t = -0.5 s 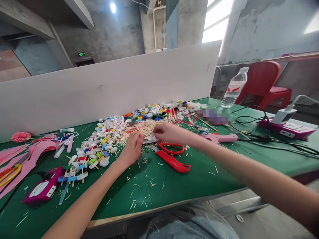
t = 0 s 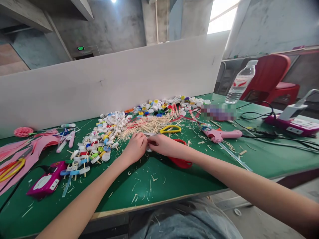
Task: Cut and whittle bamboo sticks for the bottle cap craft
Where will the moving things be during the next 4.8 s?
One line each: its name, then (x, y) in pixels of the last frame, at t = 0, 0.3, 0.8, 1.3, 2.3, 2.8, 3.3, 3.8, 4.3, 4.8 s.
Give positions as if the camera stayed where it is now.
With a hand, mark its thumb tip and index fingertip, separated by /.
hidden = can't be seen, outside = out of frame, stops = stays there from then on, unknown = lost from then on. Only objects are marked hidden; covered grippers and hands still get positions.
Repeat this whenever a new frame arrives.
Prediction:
white bottle cap: (149, 147) (150, 147) (150, 148) (151, 147) (150, 148) (151, 149) (151, 149) (151, 149) (151, 140) (151, 135)
right hand: (150, 145)/(150, 149) (152, 144)/(153, 150) (151, 143)/(150, 150) (151, 144)/(150, 149) (151, 144)/(152, 149) (151, 143)/(152, 148) (151, 145)/(153, 148) (151, 145)/(154, 149) (153, 137)/(155, 143) (154, 134)/(154, 140)

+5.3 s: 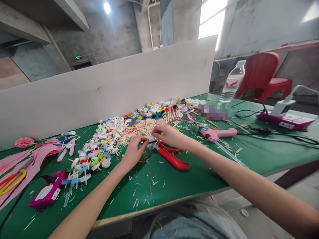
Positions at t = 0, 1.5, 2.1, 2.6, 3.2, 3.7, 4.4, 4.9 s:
left hand: (148, 141)/(147, 144) (146, 142)/(147, 143) (144, 139)/(145, 140) (144, 139)/(145, 139) (145, 140)/(146, 140) (136, 139)/(138, 138) (157, 160)/(166, 150) unknown

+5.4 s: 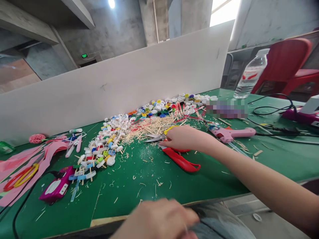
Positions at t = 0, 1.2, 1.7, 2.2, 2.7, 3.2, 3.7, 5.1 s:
red utility knife: (178, 159) (171, 126) (168, 121) (169, 116) (167, 121) (171, 111) (173, 107) (174, 109)
red-handled scissors: (172, 146) (172, 146) (173, 144) (169, 137) (167, 133) (172, 121) (175, 117) (176, 118)
yellow-handled scissors: (168, 131) (168, 131) (166, 133) hidden hidden hidden (182, 129) (182, 129)
right hand: (160, 143)/(173, 146) (169, 129)/(178, 134) (171, 125)/(171, 125) (169, 121)/(171, 124) (167, 127)/(168, 126) (167, 116)/(170, 114) (167, 113)/(173, 110) (171, 116)/(173, 111)

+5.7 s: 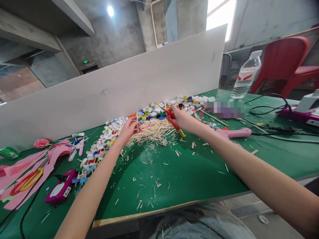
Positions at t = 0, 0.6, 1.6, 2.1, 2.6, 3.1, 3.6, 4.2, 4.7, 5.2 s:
red utility knife: (169, 114) (167, 116) (161, 129) (158, 124) (157, 126) (157, 124) (158, 124) (160, 119) (155, 126) (154, 142)
red-handled scissors: (172, 121) (171, 123) (165, 140) (165, 141) (165, 141) (165, 141) (166, 142) (165, 141) (165, 142) (160, 137)
thin bamboo stick: (138, 122) (137, 124) (140, 127) (147, 130) (148, 130) (149, 129) (150, 130) (149, 129) (135, 124) (138, 139)
left hand: (138, 121)/(138, 119) (137, 116)/(141, 125) (142, 127)/(140, 124) (149, 128)/(148, 126) (151, 129)/(150, 128) (151, 129)/(151, 127) (151, 129)/(151, 127) (150, 131)/(149, 131) (137, 123)/(137, 124) (137, 132)/(138, 134)
right hand: (169, 119)/(168, 114) (168, 122)/(167, 117) (164, 132)/(164, 131) (152, 128)/(159, 130) (151, 132)/(158, 131) (154, 130)/(157, 130) (155, 129)/(157, 131) (156, 124)/(159, 127) (152, 132)/(158, 134) (153, 145)/(154, 143)

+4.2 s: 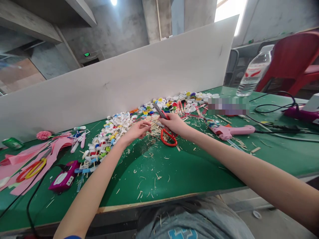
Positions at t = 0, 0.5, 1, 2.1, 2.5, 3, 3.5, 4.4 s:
red utility knife: (162, 114) (158, 121) (155, 137) (151, 145) (150, 143) (148, 142) (149, 148) (149, 143)
yellow-handled scissors: (186, 127) (184, 127) (177, 128) stops
thin bamboo stick: (151, 123) (138, 118) (140, 133) stops
left hand: (152, 126)/(151, 126) (139, 118)/(139, 118) (139, 126)/(140, 128) (140, 129)/(141, 132) (141, 129)/(140, 132) (139, 129)/(140, 131) (139, 129)/(140, 132) (142, 128)/(142, 132)
right hand: (158, 119)/(161, 122) (154, 127)/(160, 129) (155, 140)/(155, 138) (155, 148)/(144, 142) (154, 146)/(141, 142) (158, 145)/(141, 145) (160, 149)/(144, 152) (162, 148)/(155, 152)

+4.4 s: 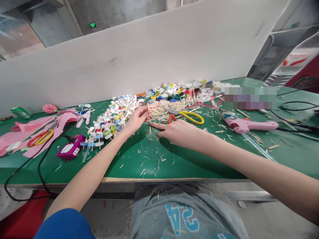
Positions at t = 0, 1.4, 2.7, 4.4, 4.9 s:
thin bamboo stick: (149, 118) (147, 117) (143, 110) hidden hidden
left hand: (152, 111)/(151, 115) (150, 111)/(147, 114) (145, 111)/(142, 110) (248, 105)/(253, 108) (246, 115)/(248, 118)

